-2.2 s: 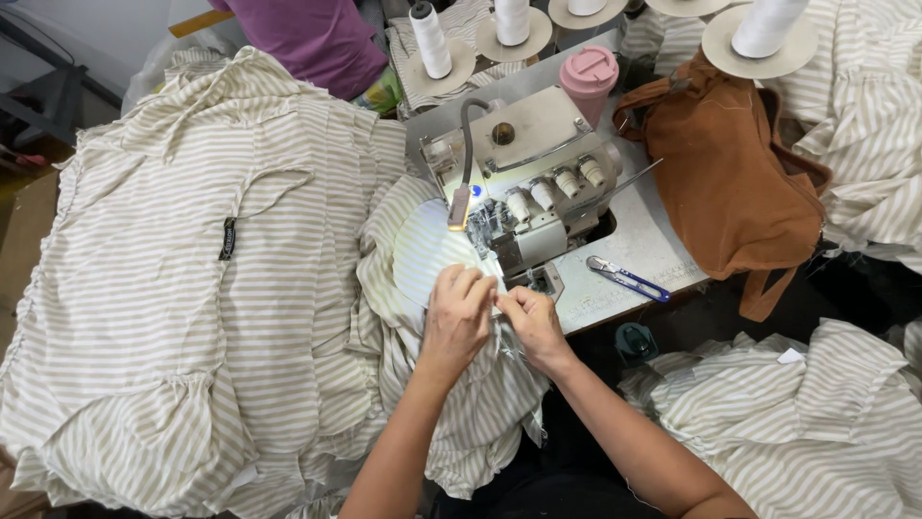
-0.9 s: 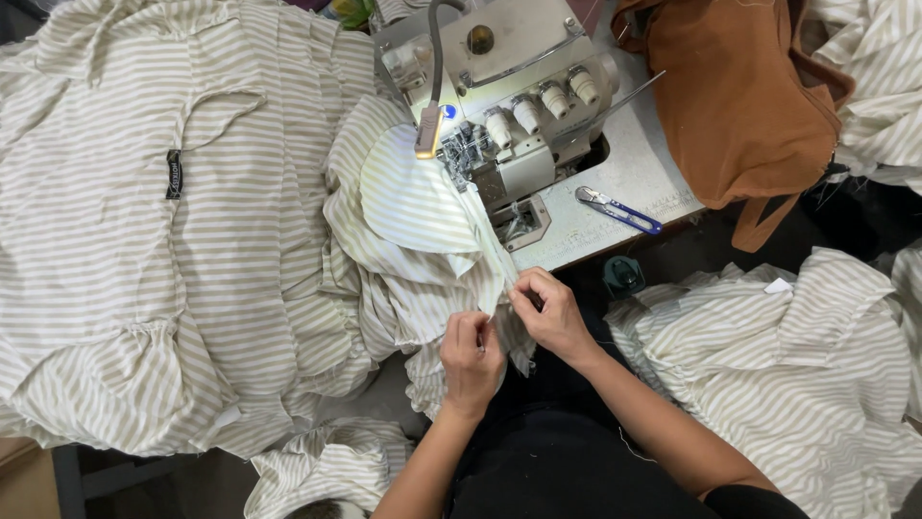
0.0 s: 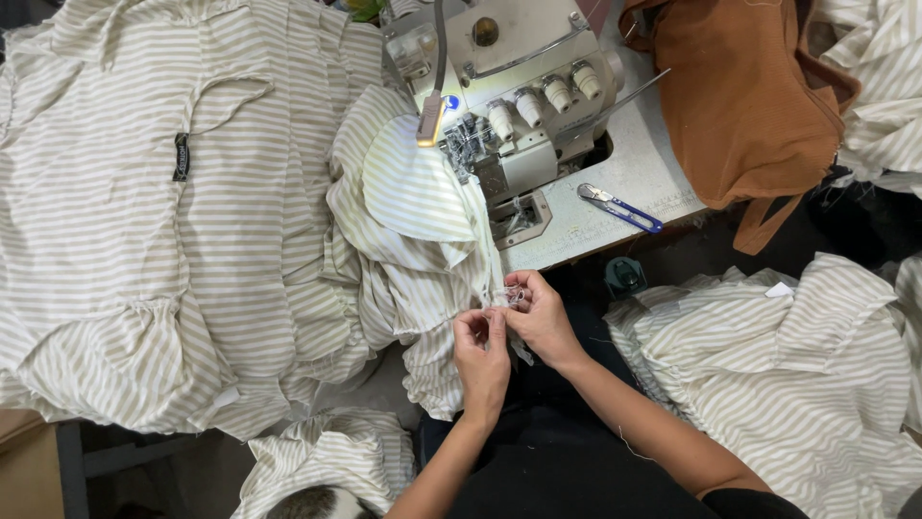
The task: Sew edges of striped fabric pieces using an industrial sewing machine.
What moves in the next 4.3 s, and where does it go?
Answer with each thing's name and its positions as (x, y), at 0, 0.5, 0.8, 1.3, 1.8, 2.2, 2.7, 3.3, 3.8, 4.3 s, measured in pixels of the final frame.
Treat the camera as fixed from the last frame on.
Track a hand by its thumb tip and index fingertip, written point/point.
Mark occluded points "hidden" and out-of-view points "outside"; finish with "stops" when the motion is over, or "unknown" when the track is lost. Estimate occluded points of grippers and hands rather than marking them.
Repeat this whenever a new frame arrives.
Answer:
beige and white striped garment: (426, 257) (428, 258) (424, 256) (423, 253) (424, 255) (411, 264) (412, 274) stops
left hand: (497, 311)/(488, 314) (475, 299)/(474, 308) (459, 300)/(459, 302) (480, 300)/(485, 298) (488, 300)/(482, 293) (472, 308)/(474, 302) (478, 313)/(484, 329) (489, 313)/(493, 307) stops
right hand: (491, 311)/(507, 281) (491, 298)/(498, 297) (481, 300)/(486, 297) (486, 303)/(483, 301) (503, 290)/(486, 299) (466, 267)/(462, 258) (442, 259)/(440, 252) (493, 272)/(489, 270) (478, 273)/(476, 273) (482, 265)/(485, 263)

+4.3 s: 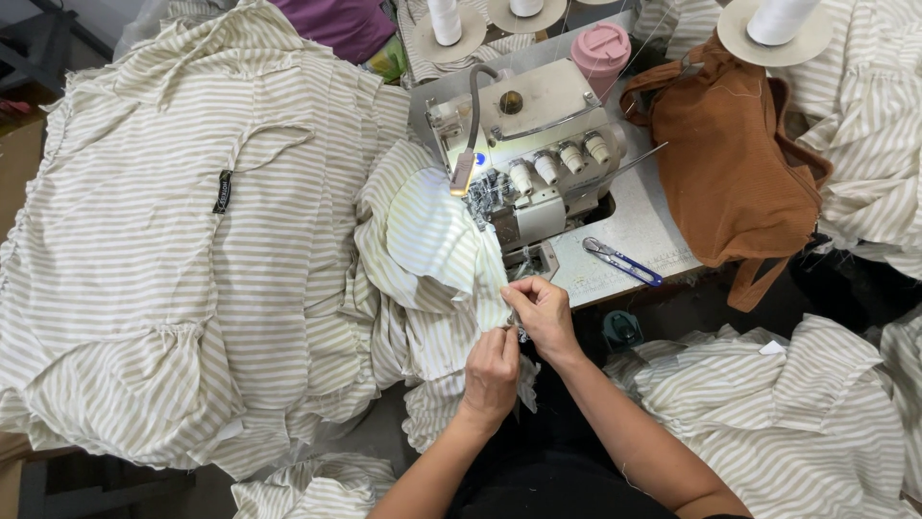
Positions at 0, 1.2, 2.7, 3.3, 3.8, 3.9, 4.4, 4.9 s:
left hand: (506, 330)/(513, 328) (451, 286)/(455, 286) (507, 281)/(506, 265) (490, 271)/(504, 260) (484, 268)/(502, 253) (486, 270)/(504, 254) (479, 263)/(497, 249) (482, 259)/(496, 250)
right hand: (502, 288)/(505, 287) (509, 290)/(512, 260) (513, 292)/(505, 293) (503, 264)/(497, 268) (504, 267)/(502, 274) (506, 269)/(502, 276) (508, 269)/(506, 270) (510, 268)/(513, 268)

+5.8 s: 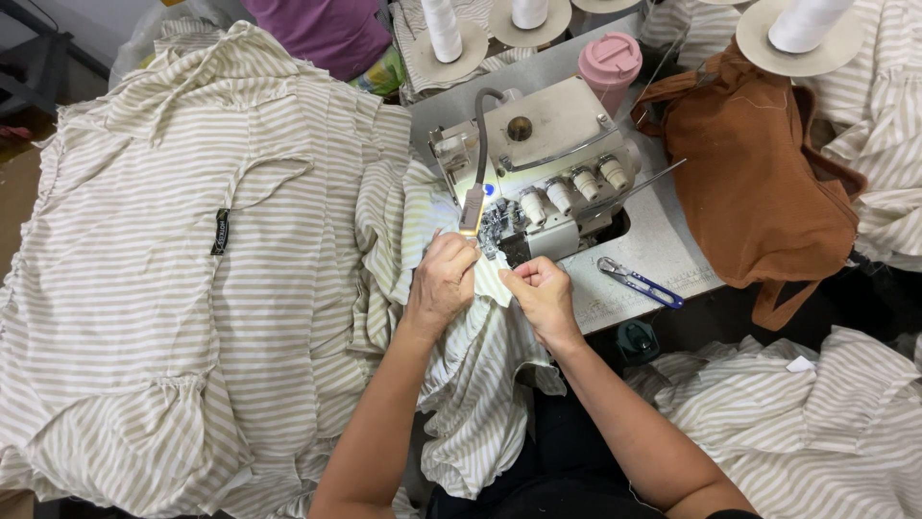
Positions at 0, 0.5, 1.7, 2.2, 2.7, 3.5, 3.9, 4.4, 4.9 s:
beige and white striped garment: (457, 317) (458, 339) (457, 339) (458, 328) (456, 320) (459, 318) (458, 313) stops
left hand: (473, 256)/(477, 261) (437, 333)/(383, 315) (485, 301)/(484, 303) (498, 294)/(501, 295) (502, 286)/(496, 290) (503, 284)/(499, 289) (502, 276)/(494, 283) stops
right hand: (501, 270)/(514, 274) (512, 324)/(517, 316) (512, 312)/(517, 297) (514, 287)/(513, 284) (508, 296)/(515, 293) (503, 307)/(506, 311) stops

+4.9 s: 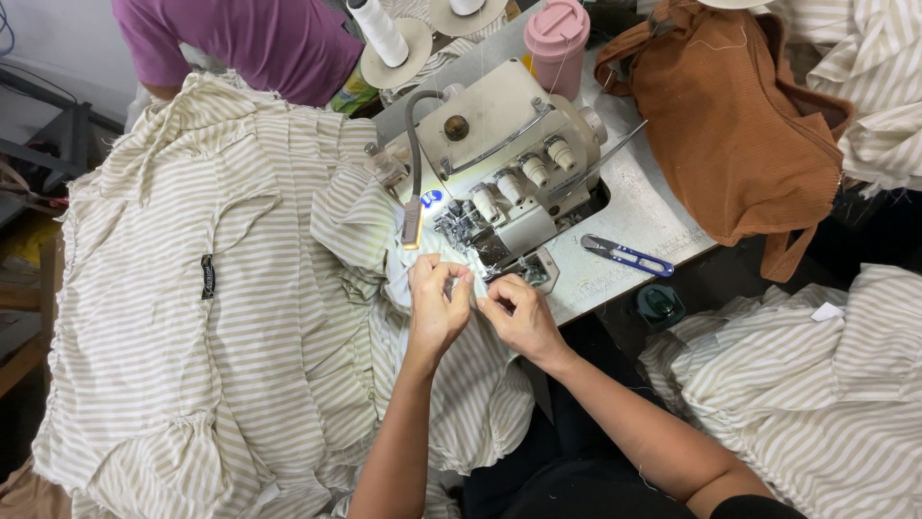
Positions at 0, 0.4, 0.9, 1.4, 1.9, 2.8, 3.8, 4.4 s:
left hand: (469, 278)/(464, 279) (467, 286)/(472, 285) (469, 287)/(473, 284) (466, 292)/(472, 285) (473, 296)/(470, 291) (468, 295)/(472, 284) (460, 286)/(466, 278) (470, 287)/(475, 279)

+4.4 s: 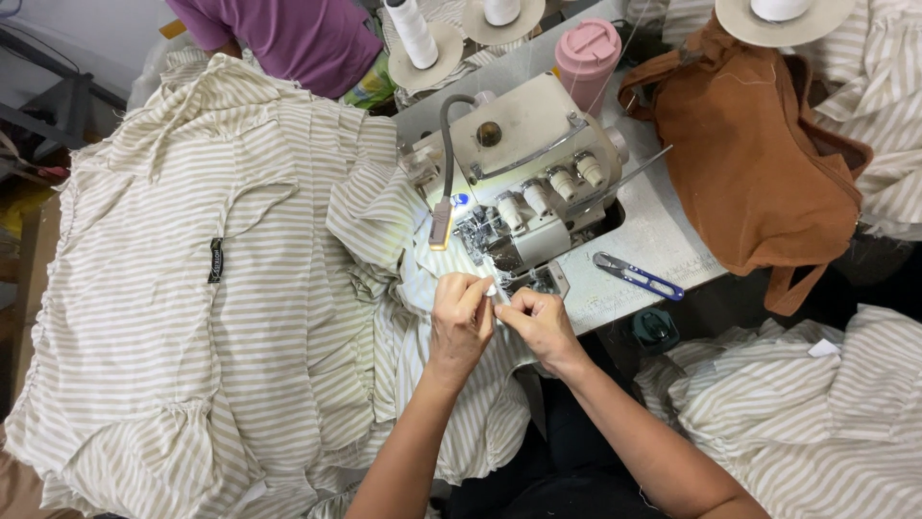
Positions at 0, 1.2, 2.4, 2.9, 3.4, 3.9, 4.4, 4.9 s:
left hand: (485, 293)/(491, 285) (471, 285)/(481, 277) (481, 280)/(487, 277) (479, 278)/(481, 270) (480, 281)/(483, 276) (481, 278)/(486, 276) stops

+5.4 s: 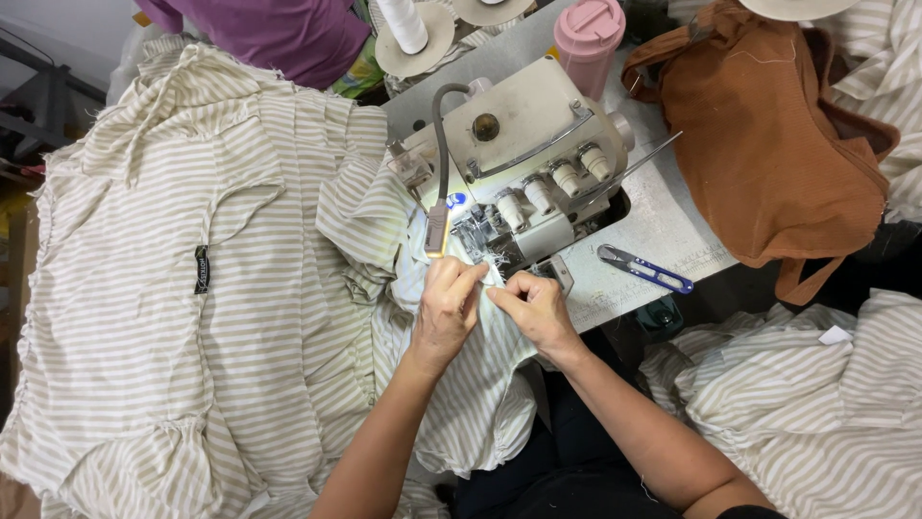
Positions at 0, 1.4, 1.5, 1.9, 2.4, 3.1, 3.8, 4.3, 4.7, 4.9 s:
left hand: (473, 282)/(485, 272) (480, 275)/(491, 268) (479, 275)/(492, 270) (484, 275)/(488, 272) (483, 275)/(490, 267) (478, 285)/(489, 273) (462, 365)/(409, 327) (398, 304)/(398, 313) (360, 296)/(361, 303) (395, 253)/(392, 271)
right hand: (489, 292)/(505, 308) (493, 287)/(504, 303) (495, 288)/(504, 302) (494, 292)/(503, 306) (495, 292)/(503, 305) (496, 293)/(504, 305) (494, 297)/(507, 317) (496, 309)/(512, 323) (491, 302)/(504, 315) (496, 313)/(504, 322)

